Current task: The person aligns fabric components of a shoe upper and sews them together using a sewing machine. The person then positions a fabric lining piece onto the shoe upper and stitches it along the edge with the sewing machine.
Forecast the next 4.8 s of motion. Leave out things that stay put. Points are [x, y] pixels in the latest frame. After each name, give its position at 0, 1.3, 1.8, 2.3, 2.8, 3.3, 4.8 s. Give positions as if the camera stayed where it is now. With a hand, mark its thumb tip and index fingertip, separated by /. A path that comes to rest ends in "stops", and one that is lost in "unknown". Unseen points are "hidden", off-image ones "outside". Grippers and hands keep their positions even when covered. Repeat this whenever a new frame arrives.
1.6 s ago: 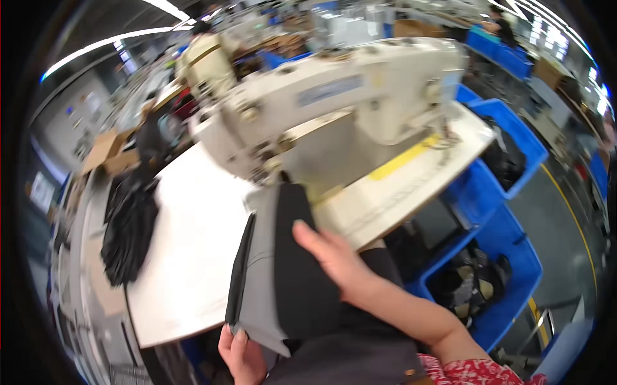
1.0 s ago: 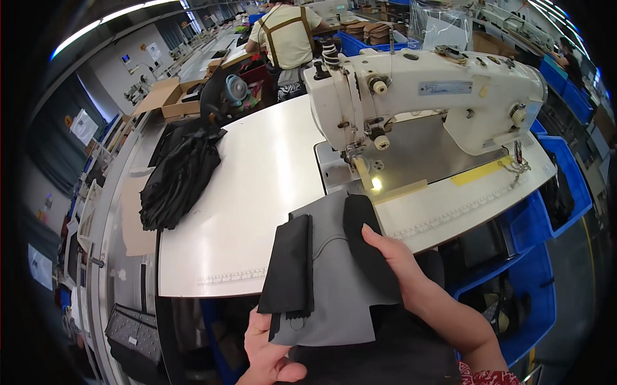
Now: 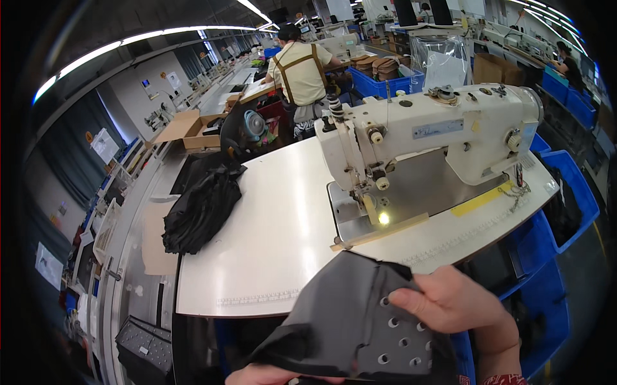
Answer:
black and gray fabric shoe upper with eyelets: [352, 320] [395, 334] [398, 333] [399, 336] [396, 337] [393, 339] [391, 342]
left hand: outside [389, 330]/[394, 310] [399, 326]/[405, 312] [397, 329]/[403, 314] [393, 332]/[399, 315] [386, 336]/[395, 318] [390, 338]/[396, 322]
right hand: [388, 302]/[411, 300] [424, 317]/[424, 311] [417, 321]/[422, 309] [418, 322]/[426, 312] [423, 324]/[416, 318] [418, 329]/[413, 324] [412, 329]/[413, 321]

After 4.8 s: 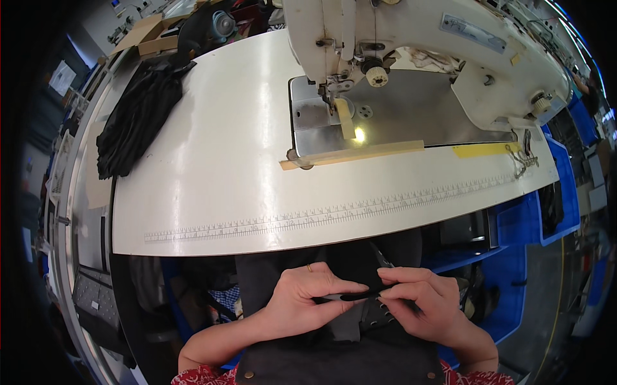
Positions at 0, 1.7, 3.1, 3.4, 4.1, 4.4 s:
black and gray fabric shoe upper with eyelets: [355, 312] [245, 183] [266, 143] stops
left hand: [353, 305]/[365, 286] [290, 131]/[299, 122] [315, 141]/[299, 138] [318, 146]/[331, 126] [318, 145]/[324, 129] [320, 141]/[328, 126]
right hand: [384, 298]/[388, 291] [311, 169]/[310, 181] [331, 145]/[343, 165] [329, 146]/[341, 168] [334, 149]/[346, 178] [333, 150]/[344, 177]

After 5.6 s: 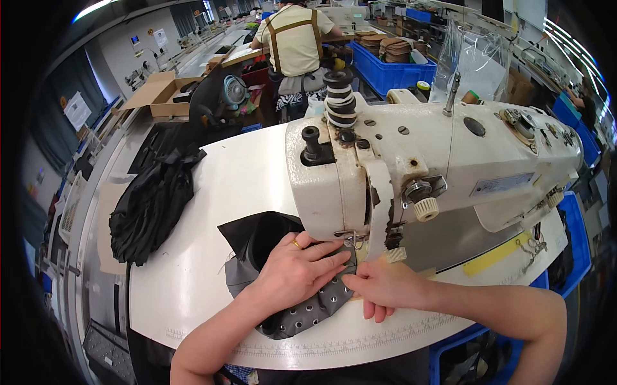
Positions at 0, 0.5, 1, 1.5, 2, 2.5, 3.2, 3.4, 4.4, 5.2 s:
black and gray fabric shoe upper with eyelets: [286, 274] [287, 274] [288, 265] [286, 267] [288, 270] [287, 271] [287, 273] [287, 273] [287, 281] [291, 290]
left hand: [336, 271]/[345, 256] [333, 275]/[341, 266] [333, 267]/[340, 259] [331, 263]/[340, 253] [334, 261]/[337, 252] [335, 263]/[336, 254] [334, 263]/[338, 253] [329, 261]/[335, 248] [326, 263]/[329, 252] [318, 270]/[323, 260]
right hand: [347, 280]/[361, 297] [344, 278]/[360, 300] [371, 264]/[383, 261] [377, 268]/[383, 267] [372, 268]/[373, 265] [380, 268]/[377, 263] [373, 273]/[370, 266] [373, 278]/[369, 268] [374, 276]/[364, 260] [374, 279]/[364, 269]

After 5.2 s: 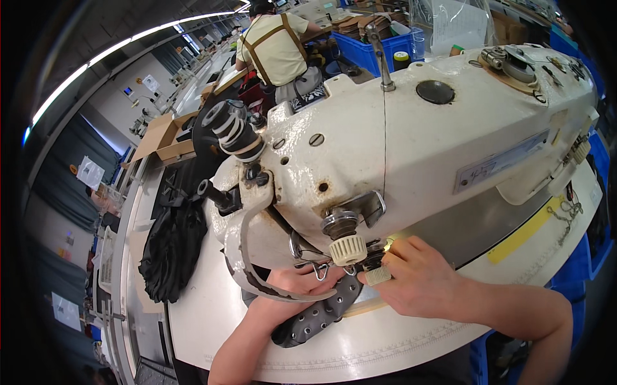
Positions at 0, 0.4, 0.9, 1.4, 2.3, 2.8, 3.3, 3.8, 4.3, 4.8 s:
black and gray fabric shoe upper with eyelets: [307, 306] [308, 308] [305, 308] [304, 307] [300, 278] [298, 279] [297, 274] [295, 266] [282, 267] [285, 268]
left hand: [331, 282]/[334, 271] [330, 284]/[337, 269] [329, 287]/[332, 269] [342, 289]/[335, 269] [342, 275]/[352, 264] [342, 277]/[350, 266] [340, 270]/[349, 259] [336, 260]/[346, 252] [344, 298]/[342, 278] [350, 294]/[349, 268]
right hand: [387, 285]/[373, 276] [385, 284]/[377, 277] [384, 286]/[370, 272] [386, 284]/[375, 270] [389, 274]/[374, 266] [388, 277]/[373, 269] [390, 273]/[376, 264] [391, 269]/[373, 261] [386, 273]/[368, 267] [386, 276]/[368, 269]

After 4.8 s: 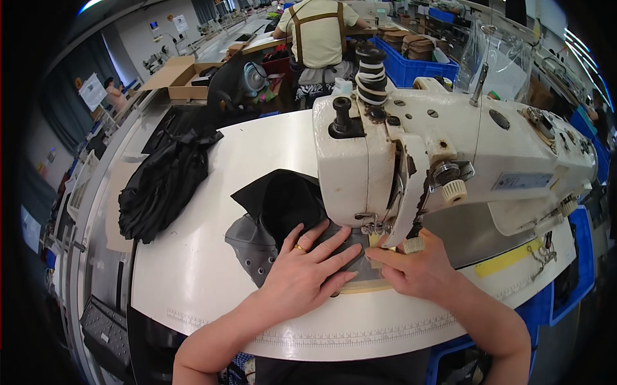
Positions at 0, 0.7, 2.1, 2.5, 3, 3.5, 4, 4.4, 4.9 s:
black and gray fabric shoe upper with eyelets: [290, 233] [289, 228] [290, 220] [290, 221] [292, 223] [289, 218] [229, 302] [230, 364] outside
left hand: [348, 274]/[354, 249] [346, 270]/[354, 256] [347, 258]/[355, 242] [350, 255]/[356, 238] [351, 260]/[356, 240] [325, 281]/[338, 273] [289, 363]/[278, 319] [220, 383]/[243, 339] unknown
right hand: [385, 265]/[372, 253] [385, 265]/[368, 252] [389, 258]/[372, 246] [395, 258]/[375, 247] [393, 256]/[375, 247] [376, 281]/[357, 267] [276, 279]/[264, 260] outside/[367, 355] [327, 374]/[321, 349]

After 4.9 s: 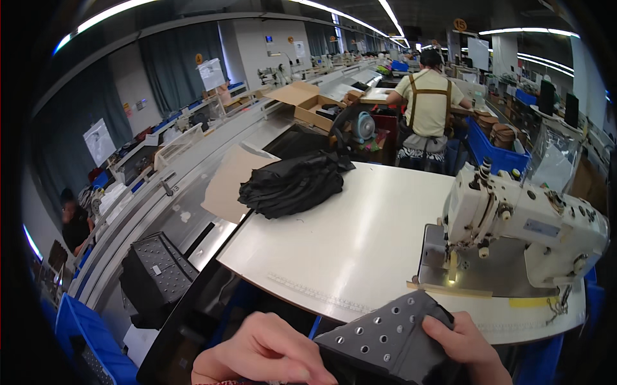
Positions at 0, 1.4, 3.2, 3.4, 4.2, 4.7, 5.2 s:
black and gray fabric shoe upper with eyelets: [390, 342] [392, 379] [387, 376] [386, 375] [393, 379] [360, 361] [399, 279]
left hand: [253, 384]/[317, 370] [388, 375]/[396, 366] [383, 373]/[393, 363] [384, 373]/[393, 362] [390, 375]/[399, 365] [343, 344]/[351, 333] [431, 265]/[430, 257]
right hand: [425, 322]/[412, 318] [408, 380]/[412, 364] [410, 375]/[406, 372] [410, 375]/[405, 371] [408, 376]/[407, 362] [380, 355]/[385, 348] [438, 282]/[428, 291]

